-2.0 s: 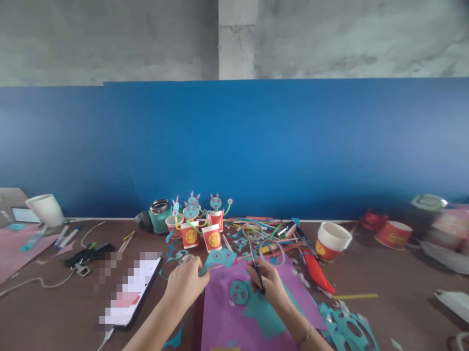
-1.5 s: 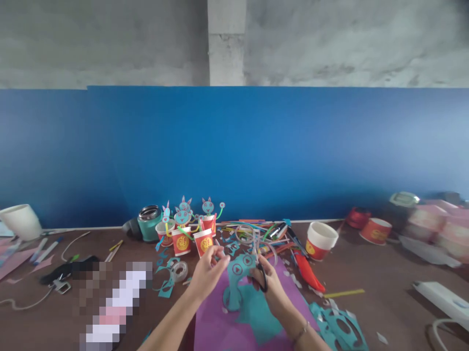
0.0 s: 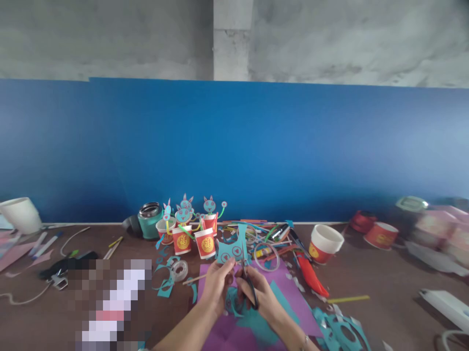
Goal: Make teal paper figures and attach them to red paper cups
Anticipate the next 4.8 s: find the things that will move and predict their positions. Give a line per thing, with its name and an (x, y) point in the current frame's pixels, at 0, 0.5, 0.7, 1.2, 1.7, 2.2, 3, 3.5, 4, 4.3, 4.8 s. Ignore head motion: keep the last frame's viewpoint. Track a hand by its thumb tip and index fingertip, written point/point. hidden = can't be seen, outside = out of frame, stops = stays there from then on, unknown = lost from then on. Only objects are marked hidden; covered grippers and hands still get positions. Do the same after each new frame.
teal paper piece with drawn circles: (232, 249) (231, 248) (231, 248) (231, 249) (229, 246) (231, 249) (230, 250) (233, 252) (237, 256) (237, 258) (233, 252)
left hand: (235, 258)/(233, 265) (236, 259)/(233, 264) (235, 259)/(232, 264) (235, 260)/(232, 264) (228, 252)/(229, 261) (230, 253)/(229, 261) (226, 250)/(225, 264) (230, 254)/(225, 269) (235, 259)/(237, 267) (236, 260)/(236, 270) (227, 253)/(225, 258)
right hand: (236, 278)/(238, 281) (234, 279)/(241, 283) (235, 277)/(242, 283) (236, 277)/(243, 284) (232, 282)/(239, 286) (234, 282)/(238, 290) (235, 285)/(238, 290) (235, 282)/(237, 284) (235, 281)/(238, 289) (237, 274)/(247, 293) (241, 273)/(252, 250)

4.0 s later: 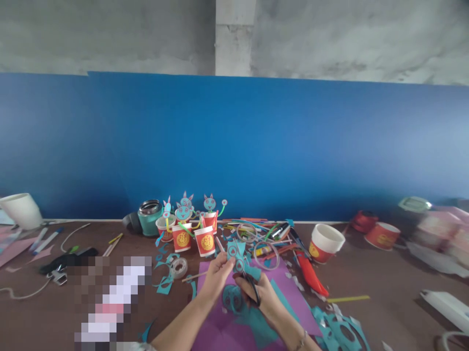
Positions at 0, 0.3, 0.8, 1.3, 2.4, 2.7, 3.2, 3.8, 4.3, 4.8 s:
teal paper piece with drawn circles: (237, 254) (237, 256) (233, 250) (236, 253) (222, 247) (233, 253) (225, 255) (229, 256) stops
left hand: (235, 257)/(237, 265) (236, 259)/(236, 268) (227, 252)/(224, 256) (229, 254)/(229, 255) (222, 249)/(215, 245) (229, 255)/(223, 252) (229, 254)/(224, 253) (232, 255)/(226, 264) (234, 257)/(228, 267) (236, 258)/(230, 266)
right hand: (234, 279)/(238, 287) (237, 273)/(246, 291) (241, 272)/(252, 249) (235, 277)/(236, 278) (234, 286)/(235, 289) (233, 286)/(235, 289) (234, 286)/(238, 293) (232, 284)/(235, 290) (231, 282)/(237, 288) (232, 281)/(239, 288)

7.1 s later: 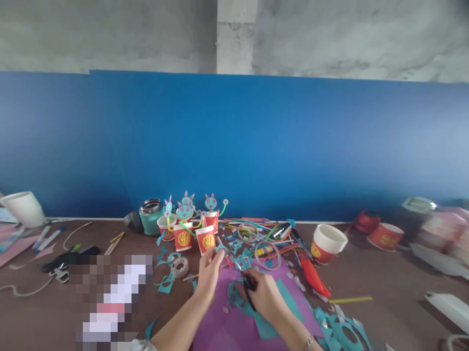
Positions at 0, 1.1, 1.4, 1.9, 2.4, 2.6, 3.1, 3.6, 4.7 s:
black-handled scissors: (243, 277) (242, 287) (241, 287) (241, 287) (241, 287) (241, 287) (241, 287) (242, 287) (243, 282)
left hand: (224, 250)/(219, 263) (226, 281)/(228, 281) (227, 284)/(232, 278) (230, 284)/(232, 278) (230, 283)/(232, 278) (230, 283)/(231, 278) (233, 283)/(233, 282) (229, 286)/(229, 280) (225, 282)/(227, 273)
right hand: (241, 284)/(240, 278) (247, 291)/(243, 280) (255, 277)/(252, 280) (253, 276)/(249, 266) (253, 277)/(253, 276) (252, 278)/(253, 278) (253, 278)/(253, 277) (248, 285)/(247, 285) (256, 277)/(252, 281)

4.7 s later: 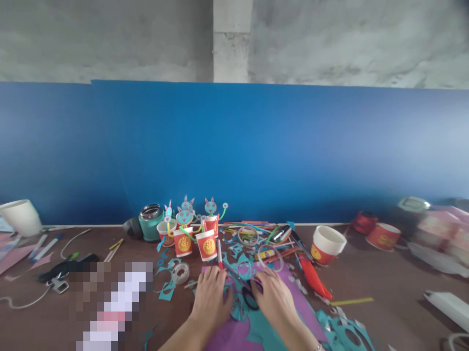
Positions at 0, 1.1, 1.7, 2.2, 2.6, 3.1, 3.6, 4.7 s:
black-handled scissors: (244, 289) (244, 289) (244, 289) (244, 289) (244, 289) (245, 286) (248, 268) (253, 268)
left hand: (226, 288)/(228, 279) (231, 289)/(233, 288) (233, 295)/(234, 289) (235, 297)/(234, 288) (235, 295)/(234, 284) (231, 290)/(231, 275) (226, 290)/(226, 278) (230, 255)/(232, 266)
right hand: (257, 281)/(254, 285) (252, 282)/(252, 281) (252, 281)/(253, 280) (252, 281)/(251, 271) (252, 281)/(251, 266) (256, 295)/(249, 286) (259, 280)/(249, 260) (248, 272)/(249, 265)

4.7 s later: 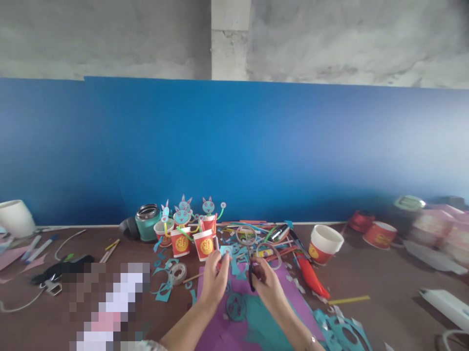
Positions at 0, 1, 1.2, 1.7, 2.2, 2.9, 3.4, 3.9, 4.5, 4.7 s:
black-handled scissors: (251, 267) (243, 278) stops
right hand: (246, 272)/(247, 264) (240, 280)/(235, 276) (240, 280)/(237, 279) (238, 280)/(238, 281) (237, 280)/(237, 282) stops

